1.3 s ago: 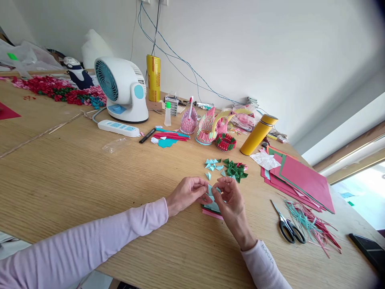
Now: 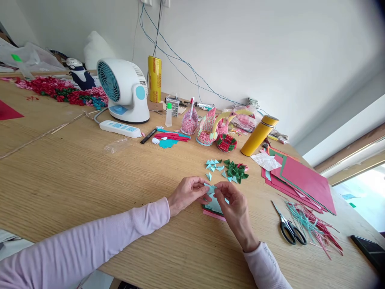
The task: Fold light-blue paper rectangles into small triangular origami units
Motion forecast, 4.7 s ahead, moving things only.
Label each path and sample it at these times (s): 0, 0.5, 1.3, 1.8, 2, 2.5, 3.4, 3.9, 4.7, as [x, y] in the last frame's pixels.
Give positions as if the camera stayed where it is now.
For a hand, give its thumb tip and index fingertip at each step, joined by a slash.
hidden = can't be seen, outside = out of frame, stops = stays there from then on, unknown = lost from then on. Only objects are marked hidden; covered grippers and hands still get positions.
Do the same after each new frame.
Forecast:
left hand: [215, 188]/[211, 187] [213, 186]/[212, 190] [215, 191]/[216, 192] [214, 190]/[211, 193] [216, 191]/[212, 193] [216, 192]/[213, 192] [214, 188]/[213, 191] [214, 191]/[213, 189] [216, 193]/[212, 196]
right hand: [215, 191]/[215, 190] [215, 191]/[213, 190] [216, 191]/[214, 192] [214, 193]/[217, 187] [214, 193]/[217, 188] [214, 191]/[212, 192] [217, 189]/[214, 189] [216, 192]/[216, 190] [217, 190]/[219, 184]

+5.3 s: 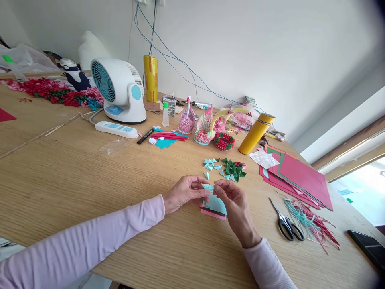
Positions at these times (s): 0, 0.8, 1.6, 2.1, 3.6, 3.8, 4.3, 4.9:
left hand: [213, 192]/[210, 188] [209, 184]/[206, 184] [207, 195]/[210, 189] [207, 188]/[208, 185] [212, 188]/[214, 187] [212, 188]/[210, 191] [209, 180]/[206, 184] [210, 184]/[211, 184]
right hand: [216, 187]/[214, 186] [212, 187]/[209, 191] [209, 190]/[206, 193] [211, 189]/[207, 190] [212, 188]/[214, 184] [211, 189]/[214, 183] [213, 186]/[216, 179] [212, 189]/[214, 182]

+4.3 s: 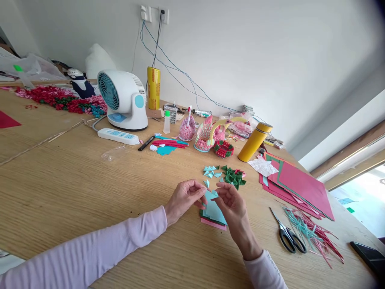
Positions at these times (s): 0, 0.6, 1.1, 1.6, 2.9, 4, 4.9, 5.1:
left hand: [209, 188]/[207, 192] [211, 193]/[211, 193] [213, 197]/[206, 194] [211, 198]/[205, 195] [211, 196]/[208, 194] [211, 193]/[210, 201] [213, 202]/[209, 201] [212, 200]/[208, 200]
right hand: [214, 194]/[217, 187] [212, 198]/[214, 190] [212, 199]/[210, 197] [212, 205]/[207, 203] [213, 196]/[210, 199] [214, 197]/[210, 196] [212, 201]/[209, 201] [213, 202]/[210, 201]

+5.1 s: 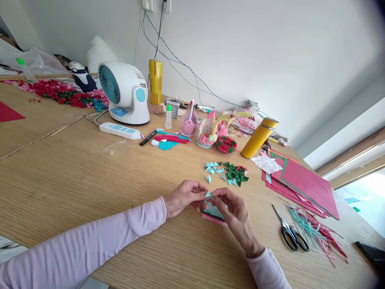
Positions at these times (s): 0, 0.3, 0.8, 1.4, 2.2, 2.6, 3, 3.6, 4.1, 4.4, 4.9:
left hand: [213, 195]/[209, 196] [214, 196]/[210, 196] [215, 197]/[211, 196] [213, 198]/[207, 202] [213, 197]/[207, 202] [212, 194]/[208, 197] [209, 190]/[208, 194] [212, 220]/[212, 192] [212, 219]/[211, 192] [214, 218]/[212, 190] [211, 213]/[215, 196]
right hand: [214, 197]/[211, 197] [215, 195]/[212, 198] [215, 195]/[214, 199] [212, 197]/[210, 200] [213, 197]/[211, 199] [215, 197]/[214, 203] [227, 186]/[223, 187] [220, 217]/[216, 199] stops

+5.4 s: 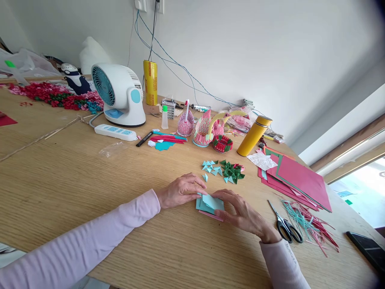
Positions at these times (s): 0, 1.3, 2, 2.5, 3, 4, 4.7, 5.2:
light-blue paper rectangle: [213, 201] [211, 190] [212, 190] [211, 192] [212, 193] [208, 190] stops
left hand: [202, 197]/[208, 197] [202, 183]/[200, 185] [207, 189]/[209, 190] [203, 184]/[204, 188] [207, 188]/[206, 189] [210, 193]/[211, 192] [211, 194]/[209, 204] [212, 199]/[208, 207]
right hand: [216, 213]/[211, 198] [216, 202]/[213, 195] [218, 191]/[214, 192] [220, 192]/[219, 196] [216, 197]/[213, 191] [211, 191]/[210, 191] [213, 193]/[213, 186] [211, 194]/[212, 184]

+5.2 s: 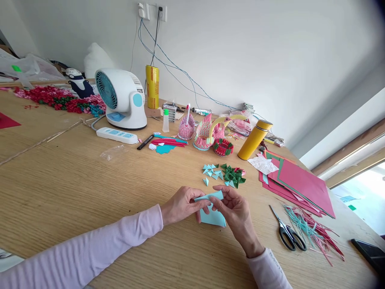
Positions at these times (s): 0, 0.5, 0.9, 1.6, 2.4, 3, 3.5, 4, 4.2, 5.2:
light-blue paper rectangle: [209, 197] [218, 193] [209, 197] [205, 184] [201, 198] [200, 192] [202, 192] [203, 192] [203, 195] [203, 198]
left hand: [213, 204]/[209, 213] [206, 194]/[204, 201] [210, 201]/[201, 208] [207, 188]/[201, 191] [202, 191]/[204, 192] [206, 195]/[204, 191] [204, 193]/[202, 192] [204, 194]/[202, 195] [204, 194]/[201, 197] [203, 190]/[204, 197]
right hand: [212, 199]/[213, 189] [219, 194]/[222, 181] [225, 185]/[226, 177] [205, 189]/[206, 191] [207, 193]/[204, 193] [205, 194]/[203, 195] [204, 194]/[203, 199] [205, 194]/[204, 195] [207, 192]/[205, 197] [210, 191]/[204, 191]

